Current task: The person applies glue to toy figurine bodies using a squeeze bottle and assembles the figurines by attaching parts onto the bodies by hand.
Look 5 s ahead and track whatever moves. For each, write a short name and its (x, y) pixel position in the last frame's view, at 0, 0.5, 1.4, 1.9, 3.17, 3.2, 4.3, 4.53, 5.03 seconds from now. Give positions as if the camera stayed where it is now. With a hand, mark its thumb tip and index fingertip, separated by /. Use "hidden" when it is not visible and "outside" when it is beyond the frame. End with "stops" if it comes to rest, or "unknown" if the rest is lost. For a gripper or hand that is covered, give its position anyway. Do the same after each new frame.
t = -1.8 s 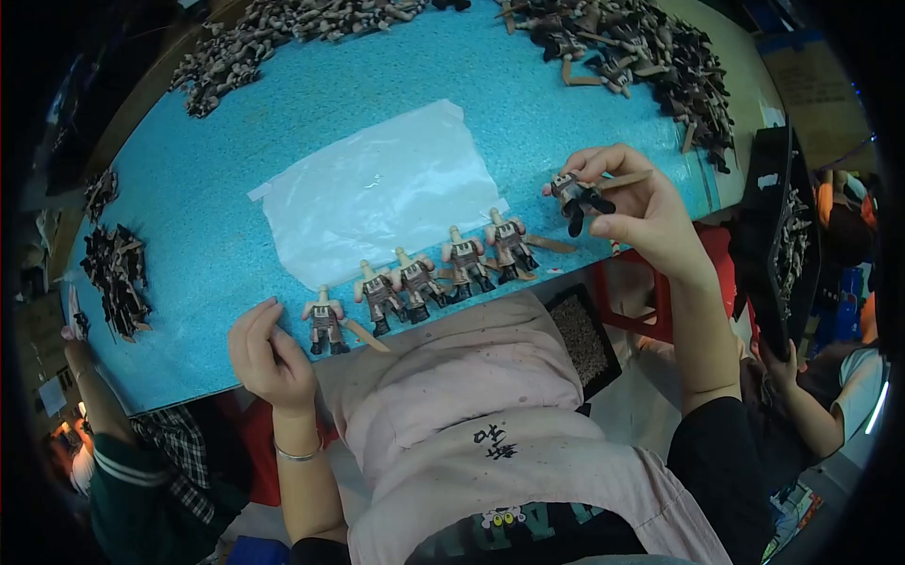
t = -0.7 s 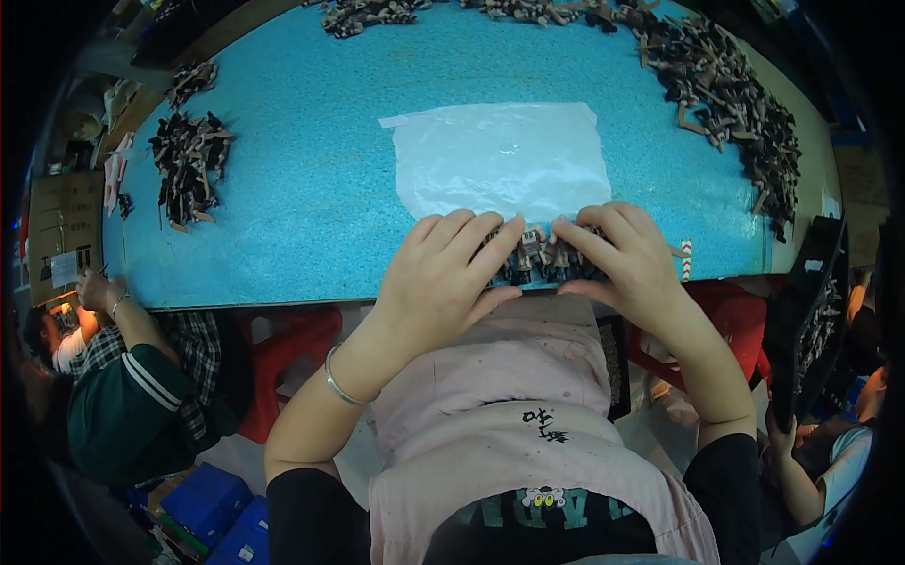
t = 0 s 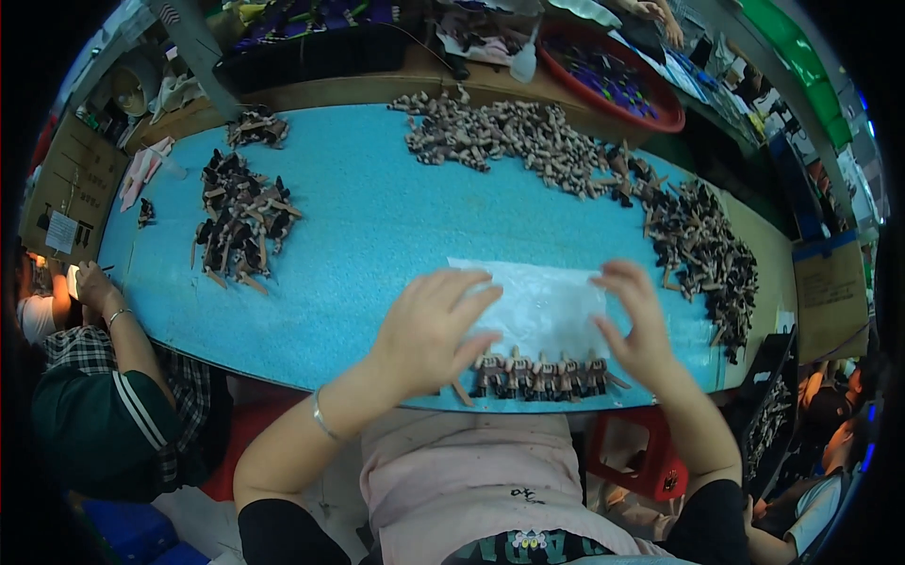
white glue squeeze bottle: (523, 62) (532, 51) (609, 127) (553, 145) (548, 379) (533, 380) (463, 380) (448, 379) (533, 384)
pile of striped toy parts: (509, 138) (509, 138) (521, 134) (503, 154) (529, 232) stops
left hand: (490, 335)/(493, 294) (419, 185)/(424, 189) (417, 100)/(407, 105) (439, 137)/(435, 132) (335, 159)/(362, 155) (336, 157)/(364, 155) (345, 152)/(374, 153) (343, 152)/(373, 152) (334, 153)/(366, 155)
right hand: (589, 321)/(595, 283) (520, 64)/(543, 55) (573, 127)/(585, 123) (519, 150)/(534, 138) (610, 361)/(618, 347) (604, 365)/(614, 349) unknown

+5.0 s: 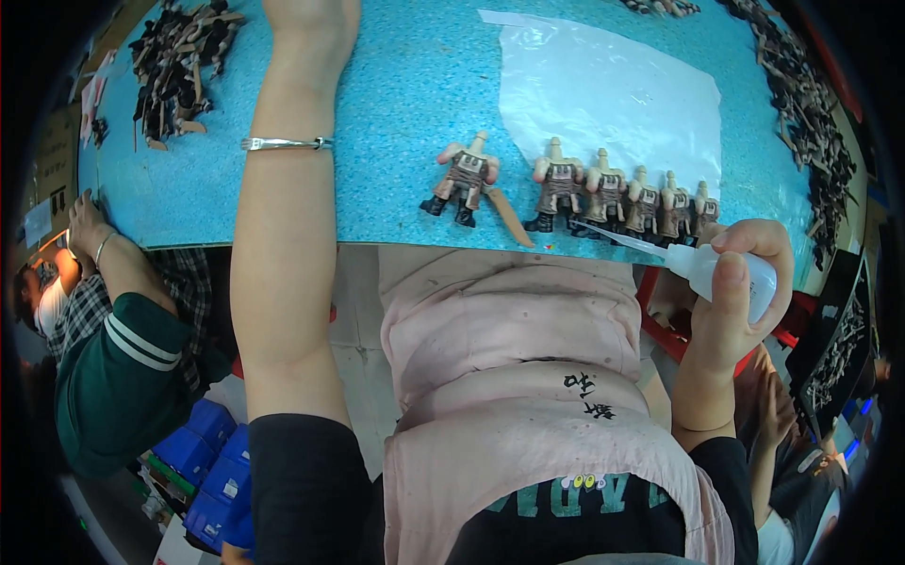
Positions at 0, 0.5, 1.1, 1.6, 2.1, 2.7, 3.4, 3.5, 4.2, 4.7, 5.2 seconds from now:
white glue squeeze bottle: (724, 277) (719, 272) (714, 276) (742, 289) (744, 294) (748, 299) (763, 309) (763, 308) (785, 319) (779, 312) (787, 321)
right hand: (714, 255)/(723, 245) (697, 250)/(712, 243) (686, 252)/(701, 245) (716, 270)/(729, 262) (723, 271)/(735, 268) (722, 278)/(737, 273) (743, 287)/(753, 283) (739, 289)/(751, 283) (771, 301)/(776, 295) (763, 290)/(770, 286) (775, 303)/(780, 297)

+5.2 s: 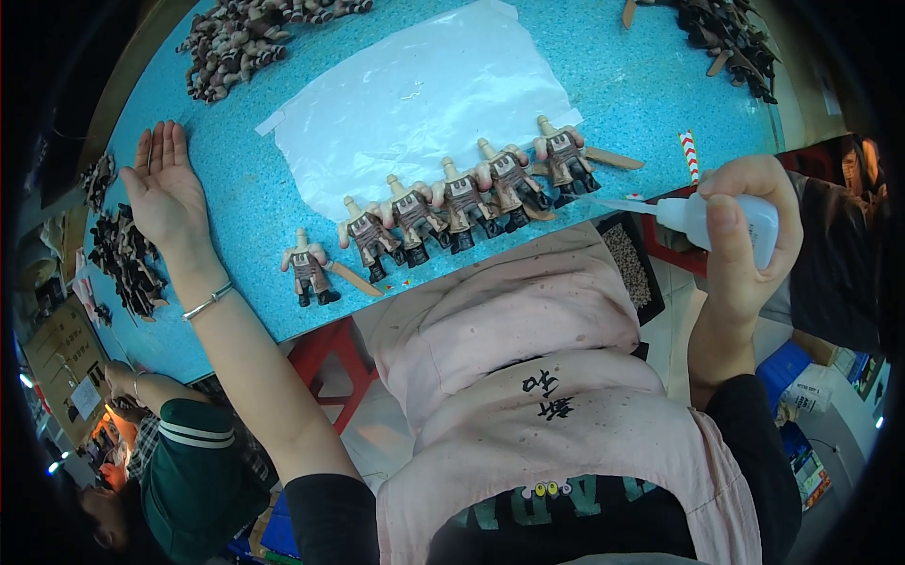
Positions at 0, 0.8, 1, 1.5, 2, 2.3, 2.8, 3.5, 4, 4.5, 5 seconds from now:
toy figurine body with sword: (307, 267) (307, 267) (307, 267) (307, 267) (307, 267) (307, 267) (307, 267) (307, 267) (307, 267) (311, 268) (350, 335)
white glue squeeze bottle: (723, 223) (732, 218) (738, 205) outside hidden hidden hidden hidden hidden hidden hidden
small striped toy part: hidden hidden hidden hidden hidden hidden outside outside (579, 71) (453, 60) (501, 248)
right hand: (703, 204)/(709, 190) (712, 193)/(719, 185) (717, 182)/(723, 178) outside unknown

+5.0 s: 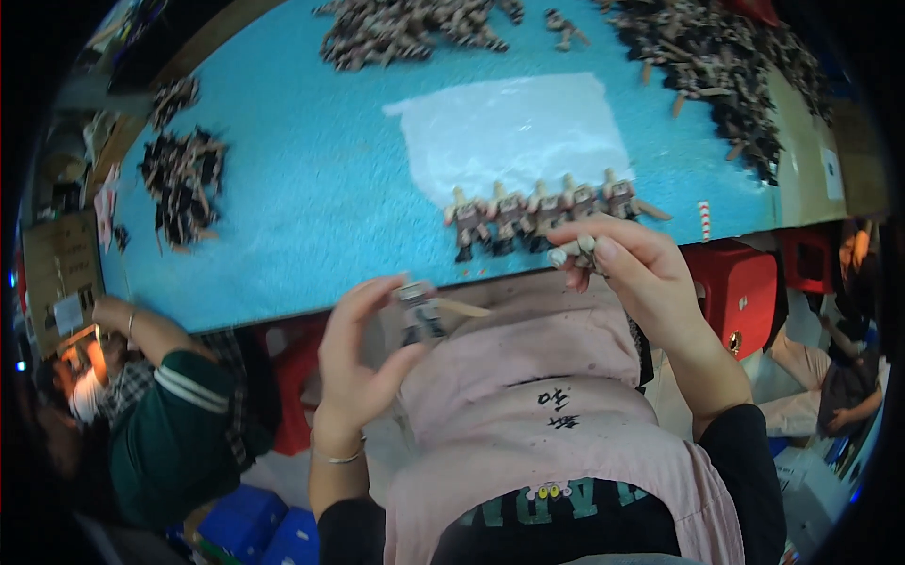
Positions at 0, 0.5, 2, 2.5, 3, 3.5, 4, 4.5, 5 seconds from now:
toy figurine body with sword: (419, 311) (479, 301) (506, 338) (518, 389) (547, 434) (564, 460) (494, 354) (397, 292) (313, 220)
small striped toy part: (580, 253) (497, 319) (493, 341) (518, 396) (550, 438) (565, 462) (507, 352) (412, 296) (323, 232)
small striped toy part: (564, 28) (564, 28) (564, 28) (564, 28) (564, 28) (564, 28) (564, 28) (559, 43) (594, 92)
left hand: (417, 345)/(389, 282) (487, 340)/(464, 263) (474, 363)/(459, 337) (511, 389)/(513, 370) (551, 460)/(529, 399) (581, 486)/(576, 445) (518, 381)/(510, 342) (422, 312)/(404, 281) (329, 237)/(304, 214)
right hand: (593, 243)/(555, 241) (512, 330)/(496, 305) (534, 338)/(520, 342) (539, 389)/(545, 393) (552, 440)/(558, 415) (569, 456)/(565, 440) (607, 280)/(592, 246) (577, 44)/(557, 32) (607, 101)/(601, 86)

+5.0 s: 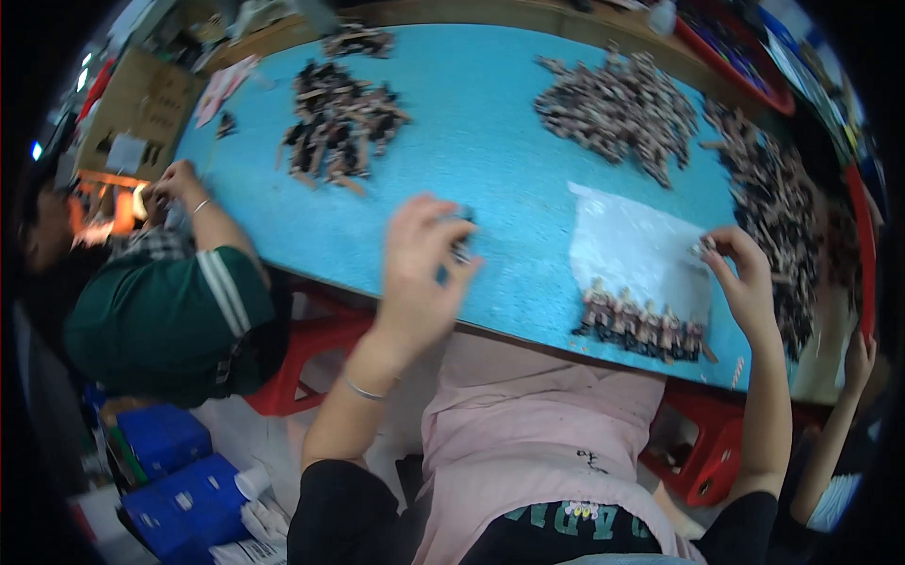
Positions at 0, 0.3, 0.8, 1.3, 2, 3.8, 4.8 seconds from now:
toy figurine body with sword: (461, 237) (387, 168) stops
toy figurine body with sword: (598, 311) (598, 311) (590, 313) (569, 369) (574, 367) (586, 403) (569, 373)
small striped toy part: (462, 251) (395, 175) stops
small striped toy part: (707, 249) (687, 252) (694, 257) (606, 379) (575, 384) (582, 417) (570, 388)
left hand: (466, 259)/(461, 229) (456, 254)/(466, 209) (561, 339)/(595, 286) (553, 406)/(570, 333) (558, 404)/(579, 342) (576, 441)/(590, 378) (555, 412)/(563, 378)
right hand: (709, 257)/(710, 244) (686, 259)/(687, 247) (694, 261)/(689, 254) (617, 391)/(604, 366) (576, 402)/(580, 377) (579, 434)/(596, 399) (679, 257)/(678, 235)

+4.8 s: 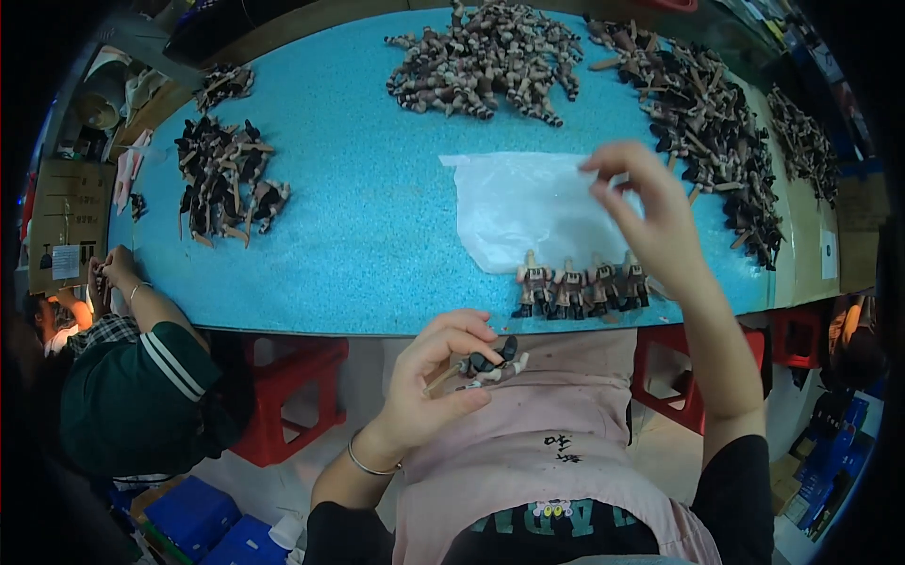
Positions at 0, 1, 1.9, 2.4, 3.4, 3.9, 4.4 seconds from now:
toy figurine body with sword: (489, 359) (454, 348) (435, 327) (297, 211) stops
toy figurine body with sword: (533, 284) (533, 284) (533, 284) (533, 284) (502, 349) stops
small striped toy part: (498, 373) (466, 356) (445, 340) (307, 219) stops
small striped toy part: hidden (609, 153) (602, 183) (622, 245) (511, 364) (516, 366) (521, 354)
left hand: (493, 401)/(493, 362) (459, 385)/(456, 344) (461, 369)/(448, 322) (488, 322)/(492, 260) (496, 381)/(497, 313) (504, 386)/(508, 334) (486, 361)/(488, 339)
right hand: (596, 194)/(588, 171) (613, 153)/(604, 152) (601, 189)/(597, 179) (638, 229)/(603, 223) (530, 381)/(514, 353) (528, 377)/(519, 352) (539, 372)/(532, 335)

